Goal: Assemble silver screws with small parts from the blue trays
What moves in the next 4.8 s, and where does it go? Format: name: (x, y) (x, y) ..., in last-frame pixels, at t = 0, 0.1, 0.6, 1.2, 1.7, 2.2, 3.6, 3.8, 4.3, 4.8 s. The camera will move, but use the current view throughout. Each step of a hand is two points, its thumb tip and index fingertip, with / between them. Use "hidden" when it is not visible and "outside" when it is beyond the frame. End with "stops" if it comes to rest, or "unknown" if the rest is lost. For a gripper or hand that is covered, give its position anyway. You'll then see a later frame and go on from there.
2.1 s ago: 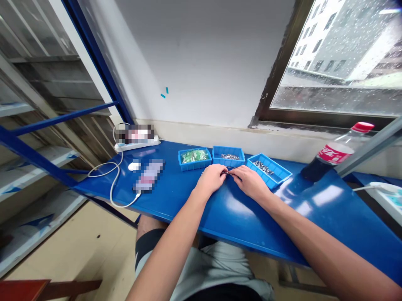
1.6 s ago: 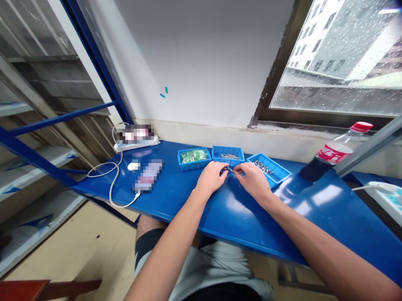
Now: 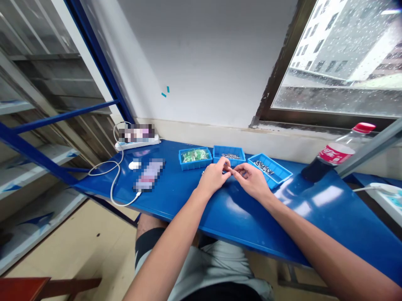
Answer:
silver screw: (231, 170) (233, 170) (236, 168) (232, 168) (235, 166) (253, 155) (246, 156) (244, 156) (232, 166) (234, 165)
left hand: (230, 174)/(231, 168) (232, 174)/(231, 168) (235, 169)/(234, 167) (234, 168)/(231, 169) (233, 165)/(235, 166) (226, 174)/(224, 172) (228, 176)/(233, 173) (230, 177)/(234, 173) (229, 170)/(232, 164) (229, 171)/(231, 163)
right hand: (232, 171)/(234, 173) (233, 170)/(235, 173) (234, 171)/(231, 172) (231, 172)/(229, 172) (235, 168)/(233, 172) (250, 159)/(246, 161) (245, 162)/(240, 165) (243, 160)/(239, 164) (233, 171)/(232, 167) (234, 171)/(234, 164)

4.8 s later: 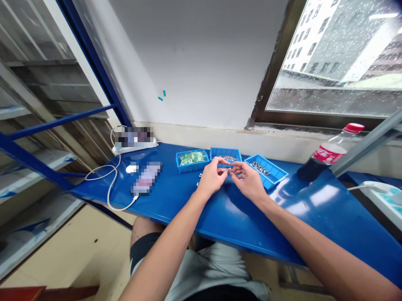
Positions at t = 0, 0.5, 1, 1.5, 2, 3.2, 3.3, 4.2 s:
left hand: (226, 172)/(227, 165) (231, 173)/(233, 171) (225, 175)/(228, 173) (230, 171)/(230, 170) (228, 174)/(231, 170) (227, 171)/(231, 163) (228, 170)/(228, 157) (228, 170)/(229, 158)

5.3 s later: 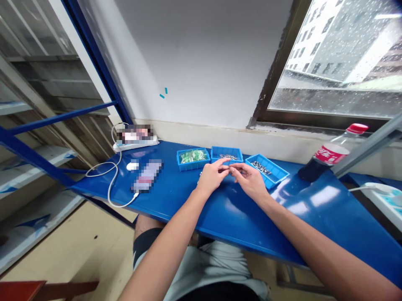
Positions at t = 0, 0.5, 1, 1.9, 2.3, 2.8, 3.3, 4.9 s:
left hand: (229, 171)/(232, 159) (231, 175)/(234, 170) (223, 170)/(229, 166) (229, 172)/(235, 166) (228, 168)/(231, 166) (227, 173)/(227, 172) (230, 169)/(229, 165) (232, 168)/(235, 167)
right hand: (231, 170)/(230, 168) (253, 162)/(250, 161) (232, 178)/(223, 172) (237, 170)/(233, 170) (231, 173)/(231, 172) (231, 171)/(232, 172) (234, 169)/(234, 172) (232, 171)/(229, 178)

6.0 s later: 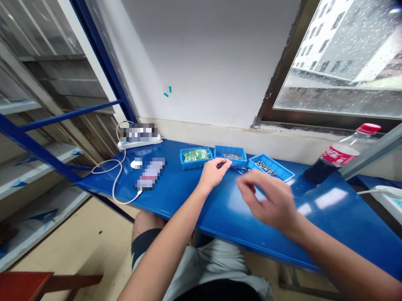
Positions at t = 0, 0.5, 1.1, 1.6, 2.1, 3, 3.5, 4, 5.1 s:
silver screw: (229, 162) (237, 167) (237, 167) (238, 167) (236, 155) hidden hidden (236, 168) (234, 169)
left hand: (232, 163)/(232, 164) (237, 168)/(239, 168) (239, 170)/(235, 169) (239, 171)/(238, 168) (227, 159)/(229, 159) (225, 160)/(228, 160) (229, 163)/(232, 163) (235, 166)/(238, 166) (229, 173)/(234, 163)
right hand: (246, 196)/(244, 194) (234, 171)/(233, 171) (236, 170)/(236, 170) (236, 170)/(233, 172) (239, 159)/(236, 171) (220, 190)/(211, 190) (235, 175)/(227, 175) (240, 170)/(236, 169) (235, 173)/(235, 169)

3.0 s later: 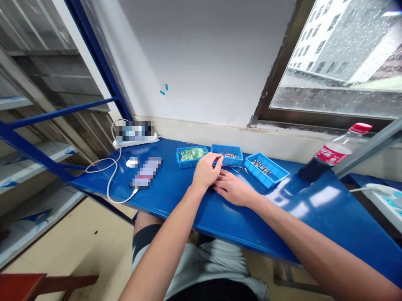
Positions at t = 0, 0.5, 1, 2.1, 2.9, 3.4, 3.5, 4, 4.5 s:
left hand: (222, 159)/(225, 159) (225, 162)/(228, 162) (231, 165)/(234, 165) (226, 172)/(231, 162) (233, 170)/(233, 170) (227, 172)/(233, 164) (228, 171)/(233, 164) (232, 170)/(232, 170) (227, 173)/(231, 168)
right hand: (216, 189)/(207, 189) (231, 174)/(224, 174) (236, 169)/(232, 168) (231, 171)/(231, 168) (233, 172)/(231, 168) (231, 171)/(233, 165) (231, 172)/(233, 164) (232, 173)/(231, 168) (231, 171)/(232, 169)

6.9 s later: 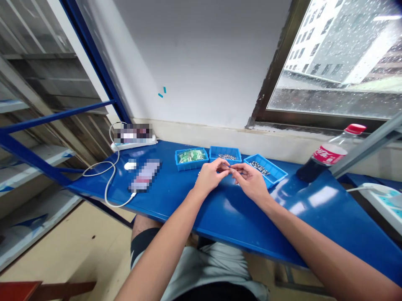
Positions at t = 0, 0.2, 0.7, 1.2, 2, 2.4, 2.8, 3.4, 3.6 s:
silver screw: (230, 167) (238, 166) hidden hidden hidden hidden hidden hidden hidden
left hand: (230, 173)/(230, 167) (230, 172)/(231, 165) (220, 171)/(228, 169) (223, 173)/(228, 172) (229, 168)/(233, 169) (229, 173)/(232, 167) (229, 167)/(228, 162) (228, 174)/(226, 154) (229, 176)/(232, 160)
right hand: (232, 170)/(231, 169) (239, 168)/(236, 166) (241, 171)/(237, 168) (234, 179)/(226, 180) (230, 173)/(232, 169) (232, 173)/(232, 171) (233, 175)/(231, 167) (231, 173)/(231, 173) (232, 174)/(232, 175)

